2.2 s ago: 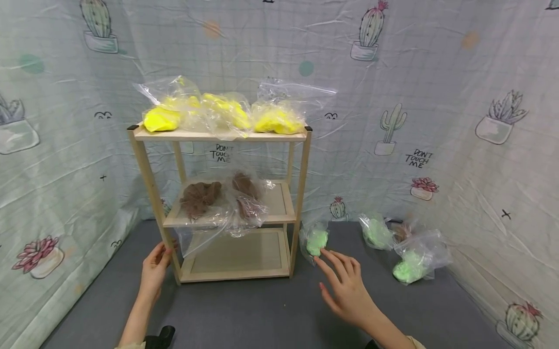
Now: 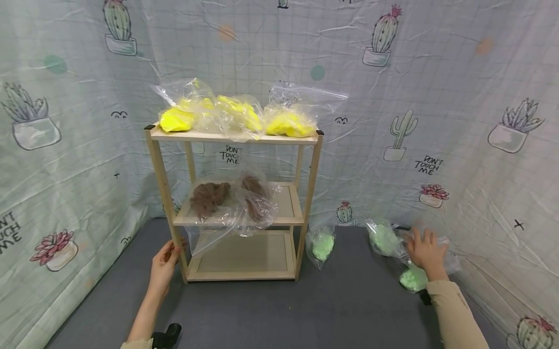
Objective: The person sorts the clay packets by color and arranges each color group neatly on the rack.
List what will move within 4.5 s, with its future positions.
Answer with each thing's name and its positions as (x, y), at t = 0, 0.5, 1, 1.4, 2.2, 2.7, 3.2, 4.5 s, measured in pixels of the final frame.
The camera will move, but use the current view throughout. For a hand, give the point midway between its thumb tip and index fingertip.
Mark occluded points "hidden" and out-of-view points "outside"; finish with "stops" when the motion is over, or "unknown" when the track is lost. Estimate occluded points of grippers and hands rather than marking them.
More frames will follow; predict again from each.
bag of brown clay: (409, 238) (412, 243) (413, 246) (413, 248) (412, 242) (416, 219) (413, 202) (374, 227)
right hand: (410, 235) (412, 245) (413, 250) (409, 254) (413, 247) (418, 227) (415, 209) (381, 238)

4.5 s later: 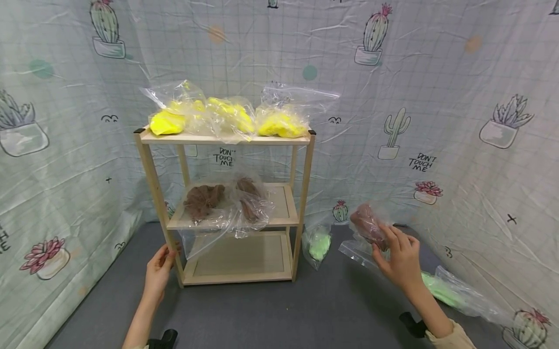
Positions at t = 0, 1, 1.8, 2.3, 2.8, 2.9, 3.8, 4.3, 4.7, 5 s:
bag of brown clay: (369, 226) (329, 225) (281, 193) (274, 173) (274, 179) (274, 182) (279, 196) (278, 194) stops
right hand: (376, 236) (339, 243) (285, 205) (272, 179) (269, 178) (269, 181) (274, 223) (267, 223) stops

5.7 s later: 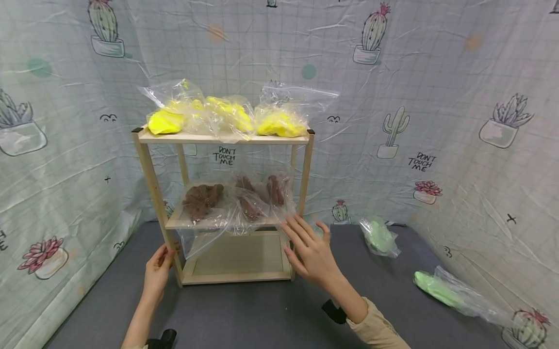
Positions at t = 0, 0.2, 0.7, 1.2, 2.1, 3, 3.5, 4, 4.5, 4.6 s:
bag of green clay: (444, 291) (444, 291) (444, 291) (444, 291) (444, 291) (439, 289) (434, 288) (433, 291) stops
right hand: (282, 236) (293, 245) (338, 263) (397, 273) (459, 295) (448, 302) (444, 290) (433, 299) stops

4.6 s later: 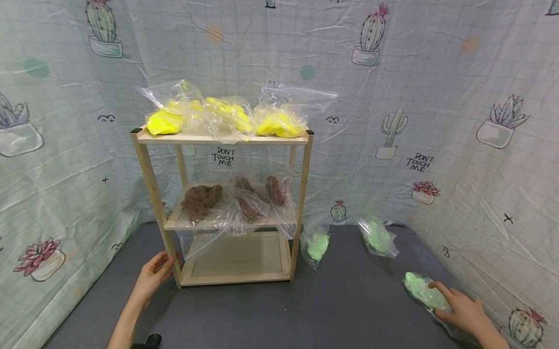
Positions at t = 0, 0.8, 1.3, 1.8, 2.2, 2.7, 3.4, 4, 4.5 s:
bag of green clay: (430, 294) (409, 288) (387, 284) (354, 285) (327, 286) (296, 278) (261, 264) (252, 265) (251, 269)
right hand: (431, 300) (415, 295) (391, 291) (360, 292) (335, 293) (302, 285) (264, 269) (255, 265) (250, 274)

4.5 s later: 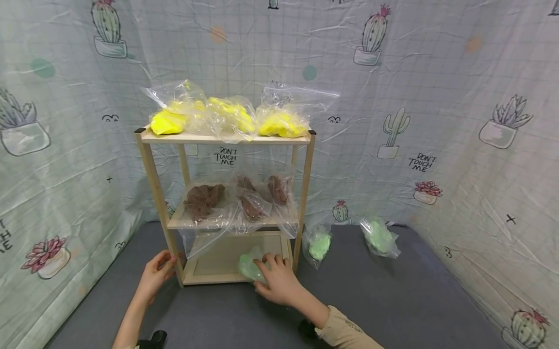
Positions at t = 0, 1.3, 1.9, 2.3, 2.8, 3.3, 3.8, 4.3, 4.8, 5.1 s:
bag of green clay: (253, 268) (234, 260) (218, 258) (210, 259) stops
right hand: (252, 273) (229, 276) (207, 276) (201, 273) (213, 271) (246, 294) (295, 297) (336, 282) (371, 251) (381, 238)

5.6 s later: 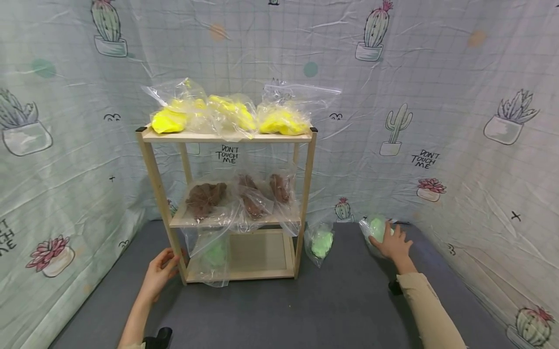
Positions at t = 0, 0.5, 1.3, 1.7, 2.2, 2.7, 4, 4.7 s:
bag of green clay: (378, 231) (379, 232) (379, 234) (379, 236) (378, 239) (375, 242) (359, 266) (314, 291)
right hand: (378, 231) (370, 237) (371, 244) (372, 246) (374, 248) (374, 252) (362, 281) (320, 306)

